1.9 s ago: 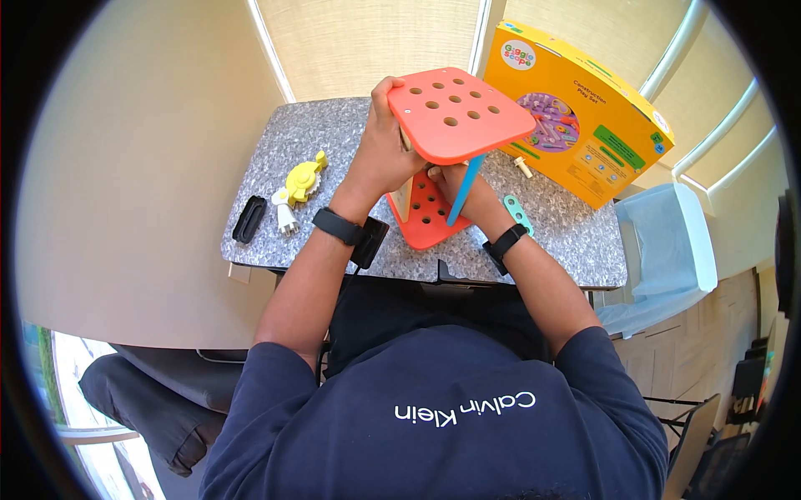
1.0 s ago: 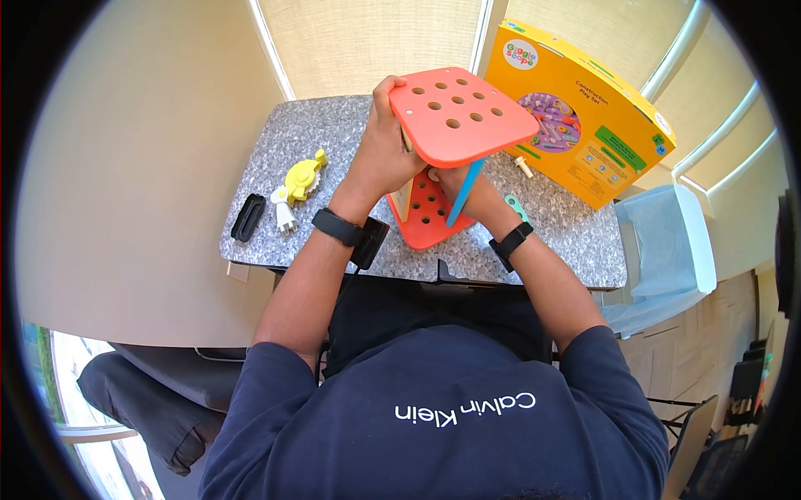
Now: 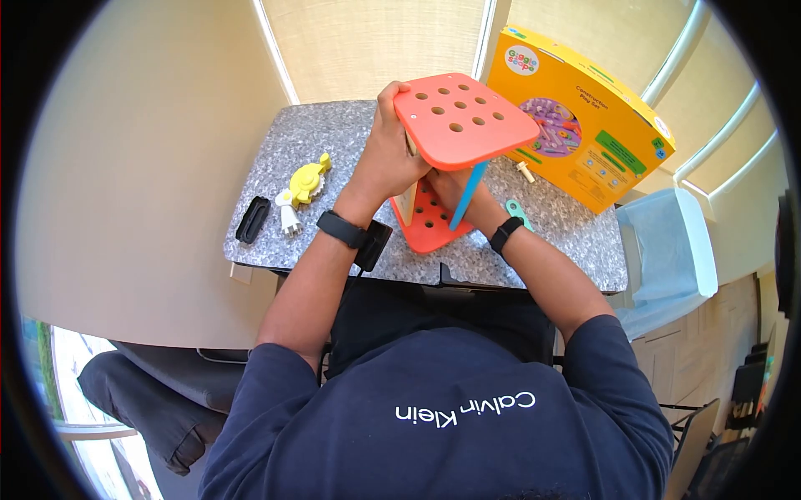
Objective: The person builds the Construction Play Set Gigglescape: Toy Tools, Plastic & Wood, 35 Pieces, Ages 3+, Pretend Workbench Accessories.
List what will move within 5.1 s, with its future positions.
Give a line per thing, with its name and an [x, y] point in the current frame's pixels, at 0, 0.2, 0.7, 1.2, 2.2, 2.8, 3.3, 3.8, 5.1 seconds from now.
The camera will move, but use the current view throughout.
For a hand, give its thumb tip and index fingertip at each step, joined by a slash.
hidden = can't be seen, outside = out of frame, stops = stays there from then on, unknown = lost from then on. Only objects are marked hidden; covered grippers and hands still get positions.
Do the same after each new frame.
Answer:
left hand: [445, 145]/[406, 81] [442, 139]/[402, 79] [441, 139]/[412, 83] [448, 146]/[419, 82] [452, 146]/[421, 85] [455, 148]/[421, 82] [453, 146]/[418, 81] [450, 144]/[415, 80] [458, 148]/[431, 82]
right hand: [434, 170]/[423, 153] [441, 186]/[424, 171] [437, 179]/[423, 165] [445, 180]/[436, 164] [433, 179]/[428, 165] [427, 172]/[428, 158] [432, 168]/[429, 157] [438, 181]/[428, 169] [440, 183]/[433, 171]

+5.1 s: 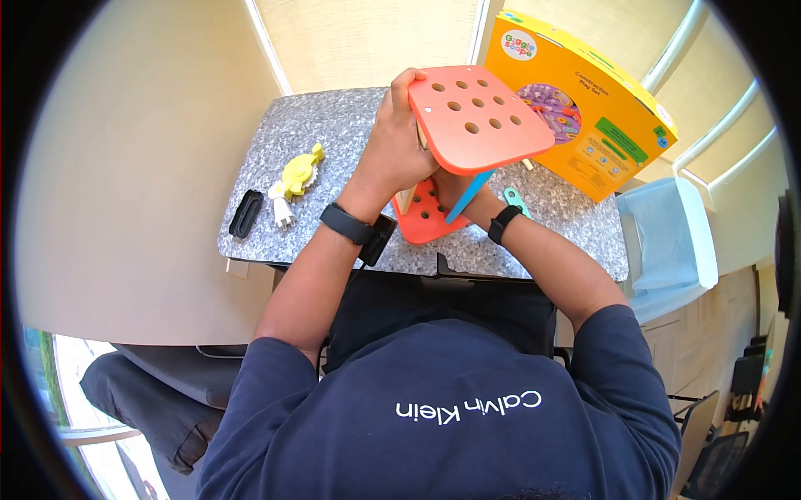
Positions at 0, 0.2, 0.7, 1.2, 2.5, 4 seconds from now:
wooden toy workbench with red ends: [451, 154] [450, 154] [448, 153] [448, 151] [454, 148] [407, 159]
left hand: [454, 135]/[424, 68] [453, 135]/[418, 68] [452, 138]/[424, 73] [449, 132]/[412, 69] [436, 168]/[402, 110] [431, 189]/[430, 137]
right hand: [436, 171]/[429, 159] [440, 177]/[431, 164] [434, 174]/[423, 154] [431, 157]/[427, 144] [530, 137]/[502, 121] [521, 166]/[522, 150]

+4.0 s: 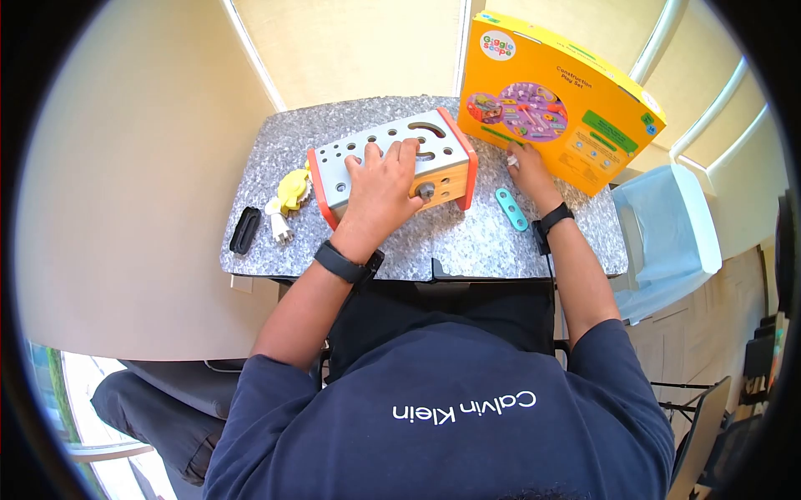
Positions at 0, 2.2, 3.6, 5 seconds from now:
white toy bolt: [512, 161] [443, 146] stops
left hand: [420, 196]/[414, 145] [409, 187]/[380, 132] stops
right hand: [512, 166]/[511, 150] [429, 115]/[461, 125] [431, 133]/[444, 128] [436, 120]/[458, 119]

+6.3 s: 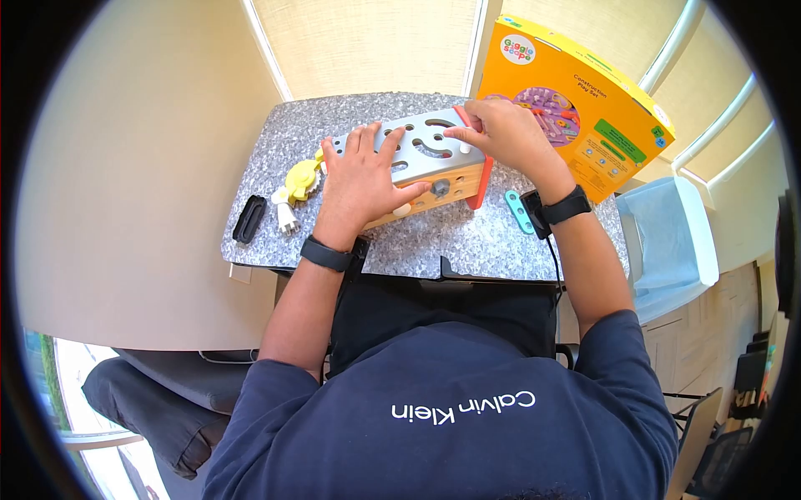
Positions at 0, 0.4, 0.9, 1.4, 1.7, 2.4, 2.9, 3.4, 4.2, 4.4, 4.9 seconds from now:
wooden toy workbench with red ends: [408, 167] [409, 167] [408, 167] [408, 167] [408, 167] [409, 167] [408, 167] [409, 166] [413, 167] [409, 168] [428, 172]
white toy bolt: [464, 144] [466, 140] [463, 145] [466, 139] [466, 139] [466, 139] [464, 144] [467, 139] [505, 153] stops
teal three-hole strip: [518, 211] [518, 211] [518, 211] [518, 211] [518, 211] [518, 211] [518, 211] [518, 211] [517, 205] [521, 187] [429, 165]
left hand: [424, 183]/[397, 127] [424, 181]/[399, 126] [424, 182]/[398, 126] [424, 181]/[399, 125] [426, 182]/[400, 125] [425, 183]/[400, 126] [424, 182]/[400, 126] [423, 182]/[400, 125] [368, 135]/[350, 111] [324, 142]/[323, 129] [350, 141]/[352, 126]
right hand: [448, 131]/[478, 125] [461, 137]/[464, 128] [452, 127]/[471, 119] [449, 134]/[472, 122] [459, 137]/[462, 124] [458, 137]/[464, 121] [455, 127]/[471, 115] [450, 133]/[471, 119] [518, 214]/[529, 202] [518, 198]/[529, 186] [433, 173]/[431, 144]

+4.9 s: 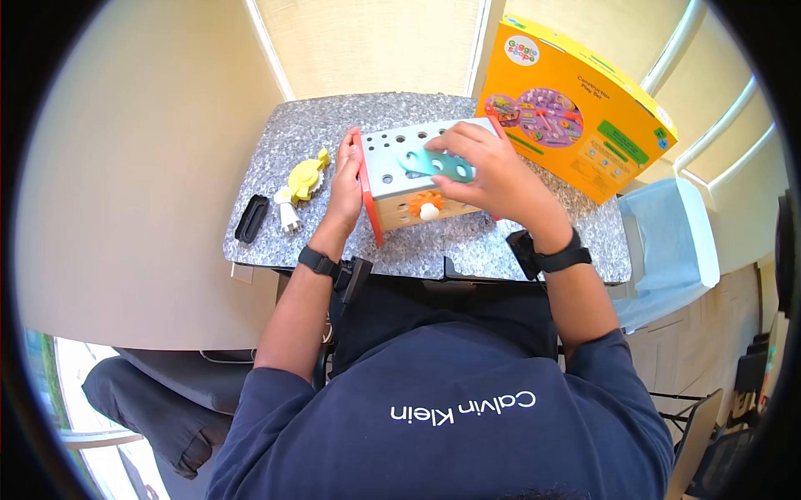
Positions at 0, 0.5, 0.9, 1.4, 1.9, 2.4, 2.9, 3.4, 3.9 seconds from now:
teal three-hole strip: [436, 165] [397, 171] stops
yellow and white toy saw: [303, 185] [303, 185] [309, 175] [317, 146] [370, 95] [397, 105] [407, 123] [428, 134] [393, 158]
left hand: [354, 140]/[356, 125] [343, 141]/[353, 130] [308, 197]/[298, 170] [311, 179]/[303, 153] [377, 103]/[355, 70] [383, 108]/[370, 68] [388, 132]/[379, 89] [345, 138]/[371, 83] [346, 139]/[367, 80]
right hand: [439, 173]/[436, 144] [401, 173]/[401, 148] [452, 151]/[436, 144] [460, 149]/[437, 142] [456, 153]/[435, 142] [456, 155]/[437, 143] [455, 156]/[437, 144] [454, 168]/[399, 128] [442, 203]/[409, 190]

